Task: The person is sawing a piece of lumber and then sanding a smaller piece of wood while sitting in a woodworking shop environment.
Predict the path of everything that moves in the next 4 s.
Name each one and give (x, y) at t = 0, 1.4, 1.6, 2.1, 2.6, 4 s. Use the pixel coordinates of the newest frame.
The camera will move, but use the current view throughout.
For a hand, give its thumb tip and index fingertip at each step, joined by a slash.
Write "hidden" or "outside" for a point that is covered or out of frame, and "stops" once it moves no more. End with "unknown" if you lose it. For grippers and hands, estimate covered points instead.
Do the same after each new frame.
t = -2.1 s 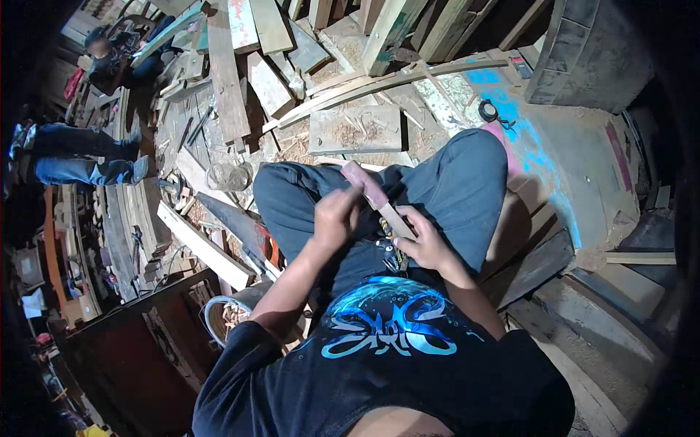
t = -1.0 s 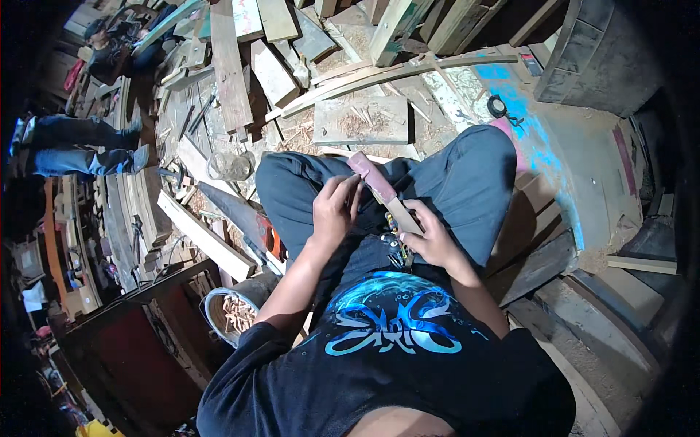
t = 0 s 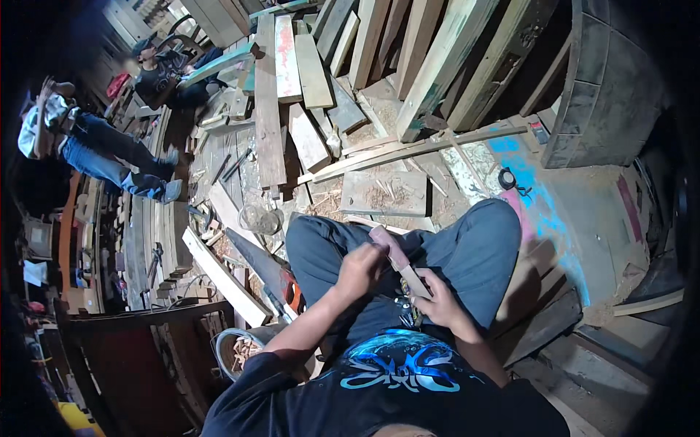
wooden sanding stick with pink sandpaper: (400, 263) (401, 243) (405, 237) (401, 240) (388, 250) (391, 234)
small wooden peg: hidden (355, 224) (358, 221) (385, 220) (376, 234) (376, 230)
left hand: (379, 263)/(385, 246) (349, 222)/(347, 212) (370, 227)/(360, 212) (382, 228)/(379, 228) (375, 242)/(364, 250) (374, 236)/(373, 244)
right hand: (413, 299)/(413, 273) (409, 280)/(409, 258) (412, 274)/(414, 253) (407, 280)/(409, 256) (402, 284)/(403, 258) (402, 274)/(403, 251)

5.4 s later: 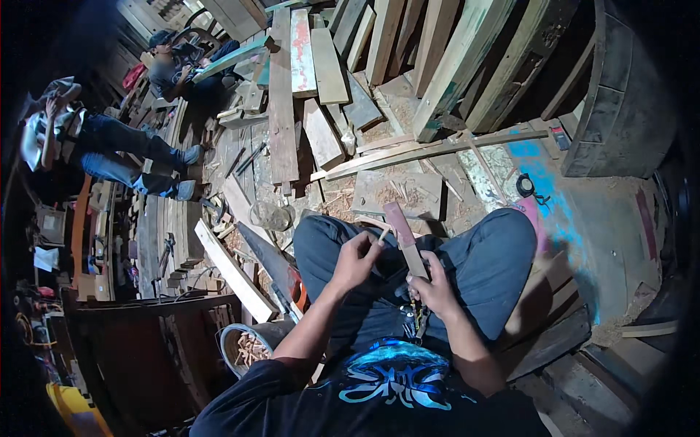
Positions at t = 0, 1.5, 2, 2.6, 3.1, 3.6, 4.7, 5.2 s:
small wooden peg: (383, 235) (399, 243) (383, 224) (382, 225) (378, 230) (392, 238) hidden (394, 239)
left hand: (381, 241)/(375, 248) (398, 247)/(387, 253) (382, 231)/(378, 238) (381, 233)/(376, 240) (375, 240)/(370, 243) (389, 249)/(381, 250) (398, 255)/(392, 251) (395, 255)/(389, 254)

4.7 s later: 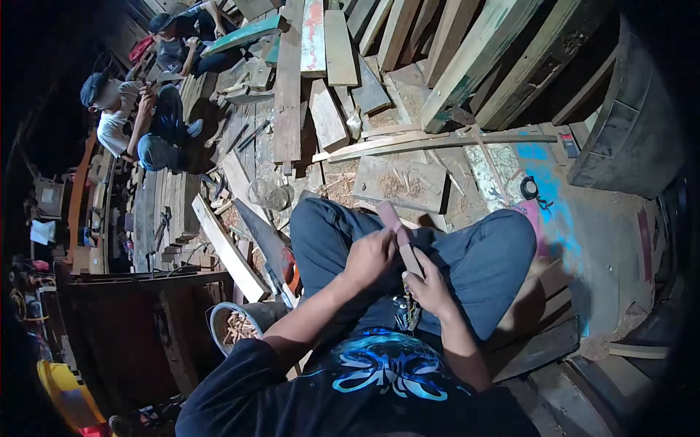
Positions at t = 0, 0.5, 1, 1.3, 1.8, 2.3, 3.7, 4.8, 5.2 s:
wooden sanding stick with pink sandpaper: (402, 240) (399, 239) (399, 241) (401, 239) (398, 244) (397, 243) (417, 247) (410, 245) (457, 217)
small wooden peg: hidden (392, 228) (394, 236) (393, 240) (391, 232) (389, 235) (359, 287) (354, 262) (351, 248)
left hand: (394, 245)/(389, 240) (391, 244)/(386, 243) (391, 246)/(386, 247) (391, 245)/(385, 246) (390, 246)/(385, 248) (385, 243)/(380, 245) (347, 290)/(347, 282) (354, 349)/(350, 343) (341, 263)/(334, 254)
right hand: (405, 274)/(409, 251) (402, 274)/(407, 251) (404, 272)/(408, 246) (401, 272)/(407, 246) (401, 276)/(407, 247) (398, 274)/(407, 245) (411, 284)/(418, 257) (410, 285)/(416, 256) (450, 260)/(458, 227)

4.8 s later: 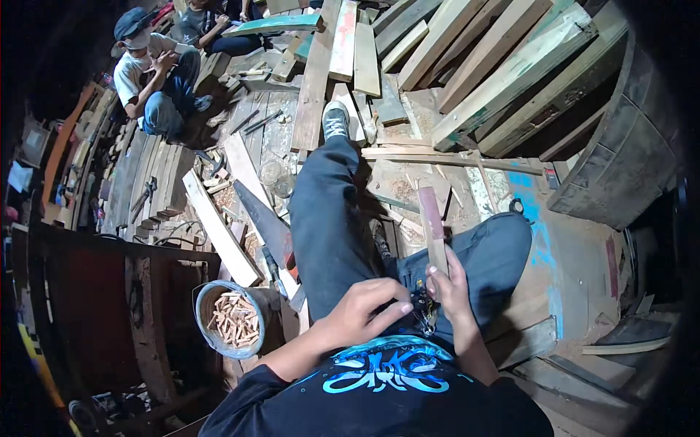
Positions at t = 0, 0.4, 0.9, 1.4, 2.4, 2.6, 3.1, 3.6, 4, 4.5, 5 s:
wooden sanding stick with pink sandpaper: (434, 232) (476, 211) (468, 108) (461, 120) (443, 129) (441, 131) (443, 132) (450, 128) stops
small wooden peg: (423, 222) (433, 205) (459, 84) (438, 93) hidden hidden hidden hidden hidden hidden hidden
left hand: (409, 310)/(402, 306) (422, 217)/(419, 208) (453, 93)/(450, 84) (434, 95)/(432, 95) (434, 114)/(450, 99) (427, 120)/(450, 103) (426, 123)/(457, 102) (428, 121)/(457, 100) (433, 107)/(458, 88) (431, 120)/(457, 98) (437, 116)/(464, 97)
right hand: (433, 267)/(436, 243) (470, 244)/(474, 220) (473, 145)/(474, 124) (462, 144)/(458, 131) (452, 160)/(448, 146) (451, 165)/(449, 151) (462, 159)/(451, 148) (466, 161)/(454, 147) (468, 162)/(458, 145) stops

